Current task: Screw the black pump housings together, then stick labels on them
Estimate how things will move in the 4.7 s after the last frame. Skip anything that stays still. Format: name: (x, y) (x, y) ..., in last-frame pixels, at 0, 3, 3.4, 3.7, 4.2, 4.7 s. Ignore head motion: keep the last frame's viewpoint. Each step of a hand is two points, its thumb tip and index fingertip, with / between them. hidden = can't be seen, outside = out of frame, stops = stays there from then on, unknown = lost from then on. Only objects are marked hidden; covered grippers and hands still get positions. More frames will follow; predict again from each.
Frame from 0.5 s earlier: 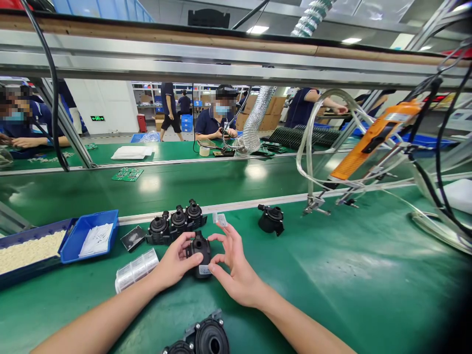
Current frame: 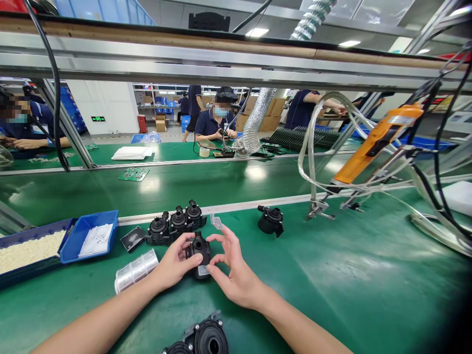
black pump housing: (199, 257) (306, 247) stops
black pump housing: (271, 220) (253, 218) (224, 238) (199, 255) stops
small white label: (213, 219) hidden hidden (215, 256) (206, 269) (204, 269)
small white label: (218, 223) (270, 192) (232, 209) (224, 219) (213, 225) (213, 224)
right hand: (212, 264)/(220, 228) (251, 223)/(258, 197) (221, 272)/(237, 220) (222, 248)/(225, 225) (209, 260)/(214, 231) (208, 262)/(213, 229)

